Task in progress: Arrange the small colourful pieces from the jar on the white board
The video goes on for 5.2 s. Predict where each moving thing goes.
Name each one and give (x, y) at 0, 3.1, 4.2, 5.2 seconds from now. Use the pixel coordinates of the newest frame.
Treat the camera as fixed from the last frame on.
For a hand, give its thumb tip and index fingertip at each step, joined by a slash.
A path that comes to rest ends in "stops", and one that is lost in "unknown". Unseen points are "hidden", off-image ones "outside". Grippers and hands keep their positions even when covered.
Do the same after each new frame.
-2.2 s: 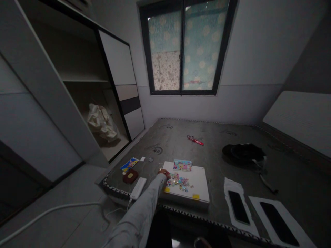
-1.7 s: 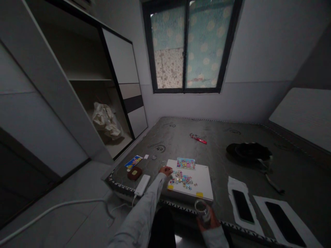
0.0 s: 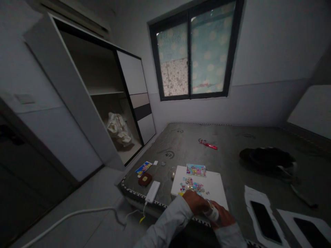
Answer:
small clear jar with white label: (212, 213) (228, 233) (217, 218) (213, 218)
right hand: (211, 215)/(208, 202) (225, 239)/(229, 229) (217, 225)/(218, 212) (210, 220)/(211, 207)

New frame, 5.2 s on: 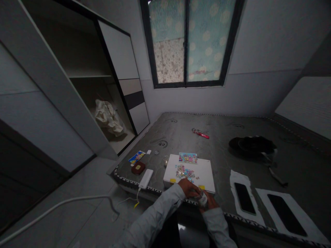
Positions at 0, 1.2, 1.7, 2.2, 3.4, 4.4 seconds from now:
small clear jar with white label: (203, 200) (208, 206) (207, 202) (203, 193) (206, 201) (209, 208)
left hand: (197, 196)/(199, 194) (180, 170)/(178, 167) (180, 165)/(177, 165) (193, 180)/(191, 173) (182, 179)/(182, 175) (175, 177)/(176, 173)
right hand: (200, 202)/(201, 191) (209, 214)/(210, 202) (207, 209)/(207, 197) (202, 201)/(203, 188) (206, 208)/(207, 196) (209, 215)/(210, 204)

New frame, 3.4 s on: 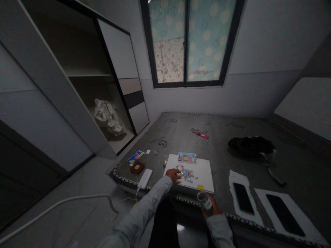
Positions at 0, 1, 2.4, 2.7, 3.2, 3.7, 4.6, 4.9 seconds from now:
small clear jar with white label: (205, 201) (208, 209) (200, 201) (202, 206) (206, 207) (205, 208) (208, 210) (209, 210)
left hand: (181, 180)/(181, 175) (174, 177)/(175, 174) (195, 191)/(196, 189) (179, 174)/(179, 170) (176, 168)/(176, 166) (176, 172)/(176, 169) (178, 168)/(178, 165) (181, 171)/(182, 168)
right hand: (204, 208)/(206, 197) (208, 216)/(209, 204) (199, 206)/(200, 195) (203, 214)/(203, 200) (207, 214)/(206, 202) (206, 215)/(206, 203) (208, 217)/(208, 206) (209, 218)/(210, 206)

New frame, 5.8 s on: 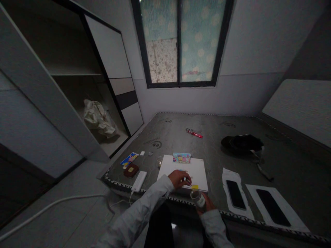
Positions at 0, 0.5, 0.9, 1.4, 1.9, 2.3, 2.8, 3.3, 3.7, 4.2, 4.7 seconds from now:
small clear jar with white label: (198, 199) (198, 201) (199, 209) (200, 214) (200, 214) (201, 215) (201, 215) stops
left hand: (189, 185)/(190, 183) (192, 199)/(195, 196) (179, 184)/(181, 179) (175, 180)/(178, 174) (174, 176)/(176, 173) (173, 174)/(174, 172) (173, 176)/(173, 171) (171, 175)/(171, 172) (173, 177)/(173, 171) (173, 177)/(172, 172) (171, 174)/(171, 172)
right hand: (199, 205)/(199, 193) (194, 204)/(196, 192) (199, 216)/(199, 204) (200, 221)/(201, 210) (200, 220)/(200, 210) (201, 222)/(202, 211) unknown

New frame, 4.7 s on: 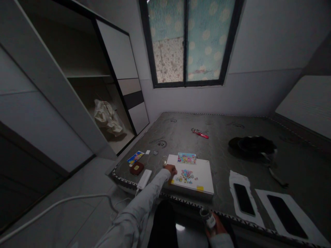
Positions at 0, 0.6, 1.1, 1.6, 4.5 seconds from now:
small clear jar with white label: (208, 218) (209, 218) (209, 219) (209, 219) (208, 207)
left hand: (175, 173)/(175, 171) (176, 179)/(175, 175) (175, 180)/(174, 177) (174, 181)/(175, 175) (175, 174)/(175, 173)
right hand: (208, 227)/(209, 214) (208, 227)/(210, 214) (208, 227)/(210, 214) (209, 228)/(209, 215) (208, 213)/(209, 202)

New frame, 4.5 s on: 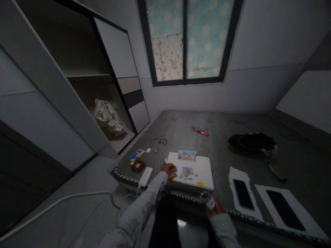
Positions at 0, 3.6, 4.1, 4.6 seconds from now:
small clear jar with white label: (208, 201) (210, 207) (210, 209) (214, 216)
right hand: (208, 207)/(209, 197) (209, 214)/(209, 201) (211, 218)/(210, 204) (213, 223)/(214, 209)

